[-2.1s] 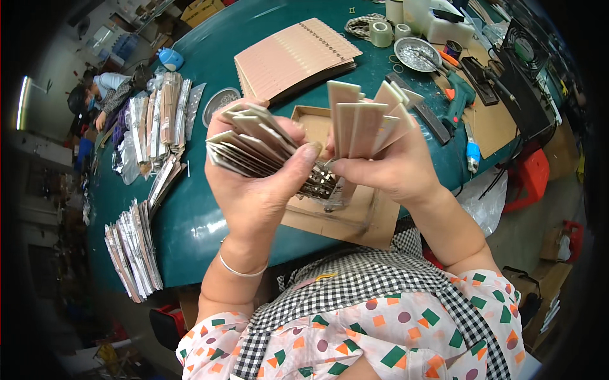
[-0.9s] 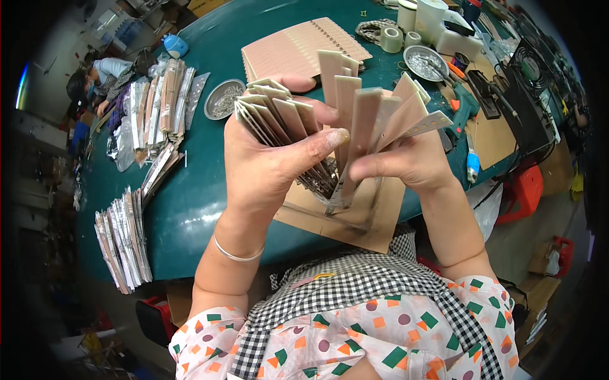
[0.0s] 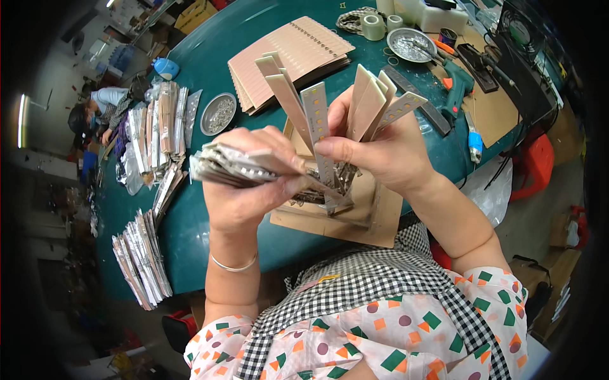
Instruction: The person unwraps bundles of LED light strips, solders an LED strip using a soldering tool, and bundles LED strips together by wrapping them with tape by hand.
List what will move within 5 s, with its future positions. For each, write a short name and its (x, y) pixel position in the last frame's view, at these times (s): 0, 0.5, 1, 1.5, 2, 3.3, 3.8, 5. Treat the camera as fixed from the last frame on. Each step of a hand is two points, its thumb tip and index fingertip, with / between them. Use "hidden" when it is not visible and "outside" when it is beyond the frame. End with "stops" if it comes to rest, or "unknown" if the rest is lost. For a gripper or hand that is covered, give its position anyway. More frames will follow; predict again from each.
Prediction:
taped bundle of LED strips: (314, 171) (317, 180) (319, 188) (308, 193) (317, 169) (309, 146) (308, 145) (314, 131)
single white LED strip: hidden hidden hidden hidden hidden (322, 123) (324, 120) (382, 109)
left hand: (304, 188)/(270, 159) (282, 237)/(263, 199) (282, 240)/(297, 227) (296, 281)/(306, 266) (328, 193)/(303, 162) (338, 153)/(330, 89) (316, 127)/(335, 56) (315, 79)/(322, 61)
right hand: (319, 148)/(334, 132) (320, 152)/(334, 138) (361, 196)/(369, 181) (406, 230)/(401, 226) (350, 168)/(354, 99) (302, 29)/(304, 39) (302, 8)/(308, 15) (400, 38)/outside

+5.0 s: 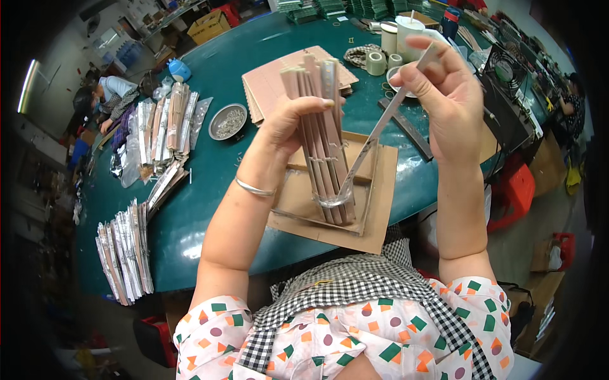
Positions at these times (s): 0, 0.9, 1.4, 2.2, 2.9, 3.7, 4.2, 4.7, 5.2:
taped bundle of LED strips: (321, 144) (268, 153) (188, 240) (196, 233) stops
single white LED strip: (381, 125) (367, 96) (319, 163) (322, 172) (338, 179) (334, 175) (320, 174) (332, 180) (334, 172)
shallow cardboard tray: (328, 179) (328, 179) (328, 179) (328, 179) (328, 179) (328, 179) (324, 175) (335, 172) (342, 170)
tiny metal electronic component: hidden hidden hidden hidden (244, 170) (317, 190) (326, 192) (337, 194) (348, 196)
left hand: (328, 101)/(333, 89) (221, 117)/(214, 108) (224, 262)/(218, 253) (209, 278)/(225, 250) (248, 170)/(242, 166) (316, 192)/(311, 187) (273, 206)/(271, 203) (287, 177)/(286, 172) (347, 203)/(343, 199)
right hand: (399, 76)/(404, 43) (361, 111)/(361, 118) (329, 186)/(319, 177) (329, 184)/(325, 171) (339, 184)/(343, 177) (342, 210)/(349, 197) (350, 199)/(348, 188) (349, 205)/(348, 193) (355, 199)/(352, 192)

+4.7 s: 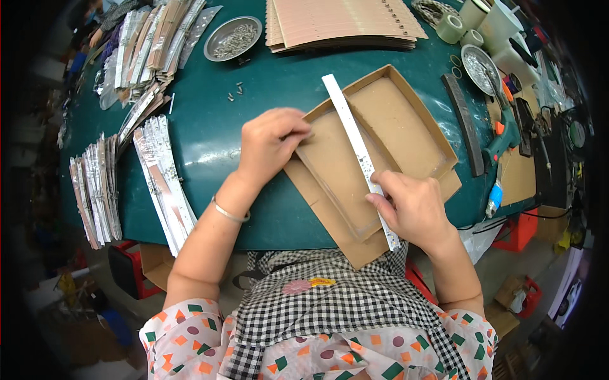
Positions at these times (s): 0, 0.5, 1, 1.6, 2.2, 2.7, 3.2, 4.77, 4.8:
shallow cardboard tray: (369, 147) (382, 151) stops
green soldering gun: (510, 128) (510, 128) (510, 128) (510, 128) (510, 128) (510, 128) (508, 130) (530, 189) (528, 189)
tiny metal electronic component: (367, 185) (381, 196) (375, 201) (385, 205) (387, 207) (369, 177) (354, 154) (359, 155) (359, 155)
left hand: (302, 132)/(303, 127) (377, 203)/(376, 202) (369, 208)/(371, 195) (375, 214)/(377, 203) (380, 216)/(379, 203) (341, 180)/(339, 174) (346, 159)/(345, 151) (352, 160)/(352, 155) (352, 160)/(353, 155)
right hand: (374, 198)/(378, 184) (388, 202)/(389, 192) (384, 200)/(389, 199) (395, 203)/(398, 200) (396, 205)/(398, 200) (453, 164)/(463, 147) (489, 138)/(510, 143) (517, 234)/(503, 174) (513, 233)/(500, 173)

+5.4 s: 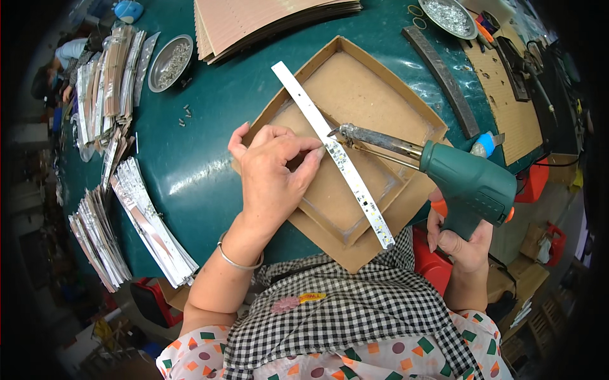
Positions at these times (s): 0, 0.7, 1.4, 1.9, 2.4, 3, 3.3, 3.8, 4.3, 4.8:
green soldering gun: (466, 180) (459, 179) (458, 184) (460, 183) (460, 182) (479, 170) (473, 172) (474, 172) (541, 144) (519, 95)
right hand: (437, 240)/(446, 183) (434, 239)/(444, 182) (429, 240)/(439, 194) (428, 241)/(441, 193) (429, 242)/(441, 188) (451, 227)/(459, 172) (442, 232)/(456, 168) (450, 228)/(448, 179) (554, 183)/(514, 132) (525, 97)/(506, 92)

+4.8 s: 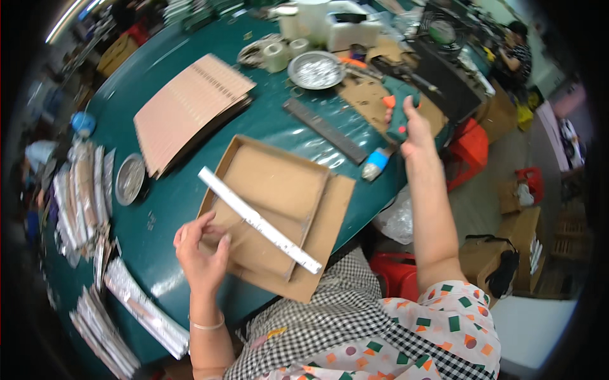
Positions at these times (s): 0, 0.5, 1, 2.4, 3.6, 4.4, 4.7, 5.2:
taped bundle of LED strips: (145, 309) (145, 309) (145, 309) (128, 307) (155, 275) (201, 225) (177, 241) (177, 257)
single white LED strip: (259, 223) (259, 223) (263, 217) (205, 273) (237, 235) (240, 268) stops
green soldering gun: (402, 97) (388, 92) stops
left hand: (223, 239)/(211, 216) (194, 268)/(187, 258) (118, 320)/(109, 313) (170, 347)/(150, 290) (201, 351)/(199, 275) (216, 293)/(171, 256) (194, 285)/(158, 252) (167, 271)/(155, 232)
right hand: (408, 95)/(392, 102) (393, 106)/(394, 101) (290, 222)/(272, 224) (183, 263)/(179, 256) (223, 203)/(222, 188) (214, 231)/(193, 191) (210, 225)/(203, 186) (239, 205)/(227, 195)

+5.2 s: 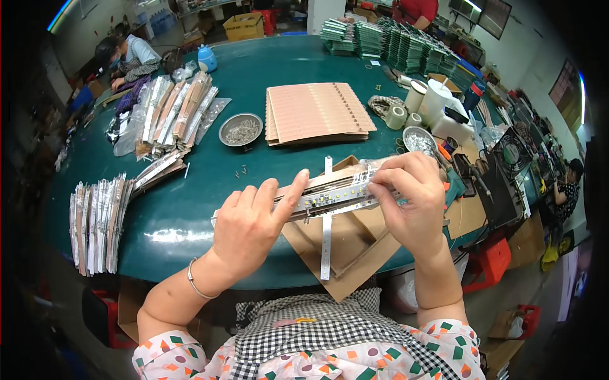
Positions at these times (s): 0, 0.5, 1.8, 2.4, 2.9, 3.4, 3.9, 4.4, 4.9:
taped bundle of LED strips: (314, 198) (329, 198) (336, 201) (329, 210) (319, 210) (319, 215) (322, 216) (293, 203) (312, 215)
left hand: (272, 208)/(300, 173) (278, 205)/(305, 174) (311, 273)/(311, 234) (310, 291)/(328, 249) (276, 288)/(335, 251) (273, 291)/(334, 254) (291, 293)/(338, 250) (278, 273)/(319, 226) (283, 290)/(330, 250)
right hand: (377, 190)/(383, 179) (402, 179)/(396, 170) (380, 176)/(385, 169) (397, 164)/(403, 163) (362, 184)/(366, 174) (353, 189)/(360, 183) (361, 180)/(370, 182) (407, 146)/(400, 145) (352, 161)/(354, 155)

